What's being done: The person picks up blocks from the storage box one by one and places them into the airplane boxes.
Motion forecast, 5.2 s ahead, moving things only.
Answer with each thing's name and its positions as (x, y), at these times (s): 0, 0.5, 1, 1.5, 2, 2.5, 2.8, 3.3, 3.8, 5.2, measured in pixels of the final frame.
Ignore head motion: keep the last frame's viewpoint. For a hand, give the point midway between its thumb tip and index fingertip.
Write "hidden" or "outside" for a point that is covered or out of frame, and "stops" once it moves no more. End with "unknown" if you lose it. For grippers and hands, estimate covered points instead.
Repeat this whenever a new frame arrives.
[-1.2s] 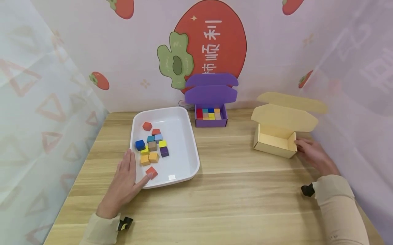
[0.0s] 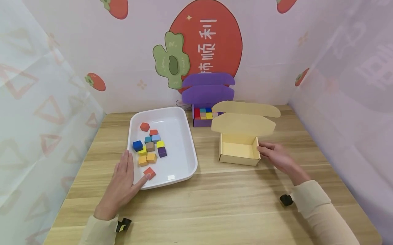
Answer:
tan cardboard mailer box: (240, 142) (230, 143) (228, 142) (226, 145) (224, 143) (223, 144) (220, 143) (215, 142) (208, 142) (208, 142)
right hand: (257, 146) (248, 144) (248, 143) (247, 147) (243, 147) (236, 158) (231, 158) (227, 164) (217, 180) (159, 149)

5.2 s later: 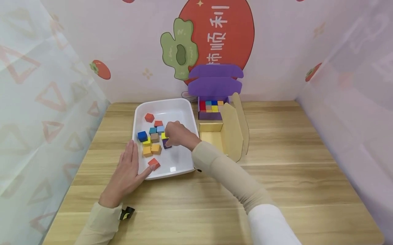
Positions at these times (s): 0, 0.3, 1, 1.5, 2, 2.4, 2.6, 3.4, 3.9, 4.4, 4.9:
purple block: (166, 144) (167, 144) (166, 142) (188, 126) (205, 127) (203, 131) stops
right hand: (164, 142) (164, 141) (166, 140) (190, 129) (210, 128) (208, 131) (205, 133) (202, 130) (171, 125) (144, 134) (141, 139)

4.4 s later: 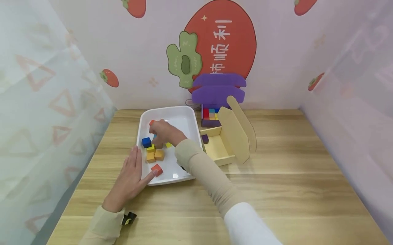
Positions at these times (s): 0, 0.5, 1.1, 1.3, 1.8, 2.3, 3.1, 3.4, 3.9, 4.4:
dark blue block: (146, 142) (146, 143) (162, 138) (177, 134) (209, 131) (212, 137) stops
right hand: (149, 139) (146, 144) (162, 141) (178, 135) (212, 135) (214, 142) (211, 141) (192, 140) (161, 166) (154, 171)

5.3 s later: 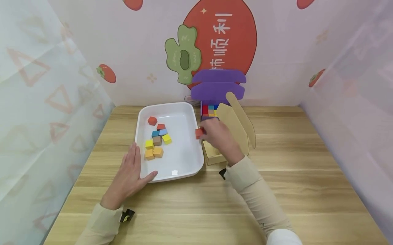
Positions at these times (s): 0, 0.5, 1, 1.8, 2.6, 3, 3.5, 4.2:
red block: (200, 133) hidden hidden hidden hidden hidden (217, 132) (217, 132)
right hand: (200, 137) (219, 139) (218, 140) (219, 138) (215, 135) (186, 124) (166, 135) (163, 138)

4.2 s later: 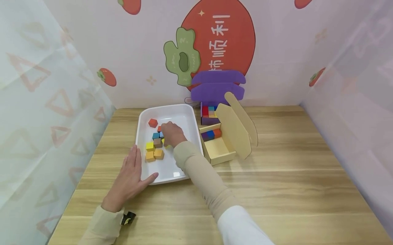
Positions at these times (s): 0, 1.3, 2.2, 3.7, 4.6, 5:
yellow block: (164, 142) (210, 135) (207, 142) hidden (206, 141) (206, 141)
light blue block: (161, 135) (161, 135) (161, 135) (161, 135) (163, 133) (175, 129)
right hand: (163, 140) (213, 137) (210, 144) (167, 133) (164, 134) (174, 131)

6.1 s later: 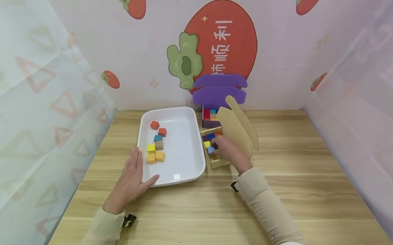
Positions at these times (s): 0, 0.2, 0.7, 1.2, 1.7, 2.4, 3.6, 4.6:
orange block: (160, 157) (160, 157) (160, 157) (160, 157) (160, 157) (160, 156) (202, 134) (212, 155)
right hand: (212, 152) (211, 153) (211, 152) (194, 141) (166, 150) (157, 153) (205, 138) (215, 157)

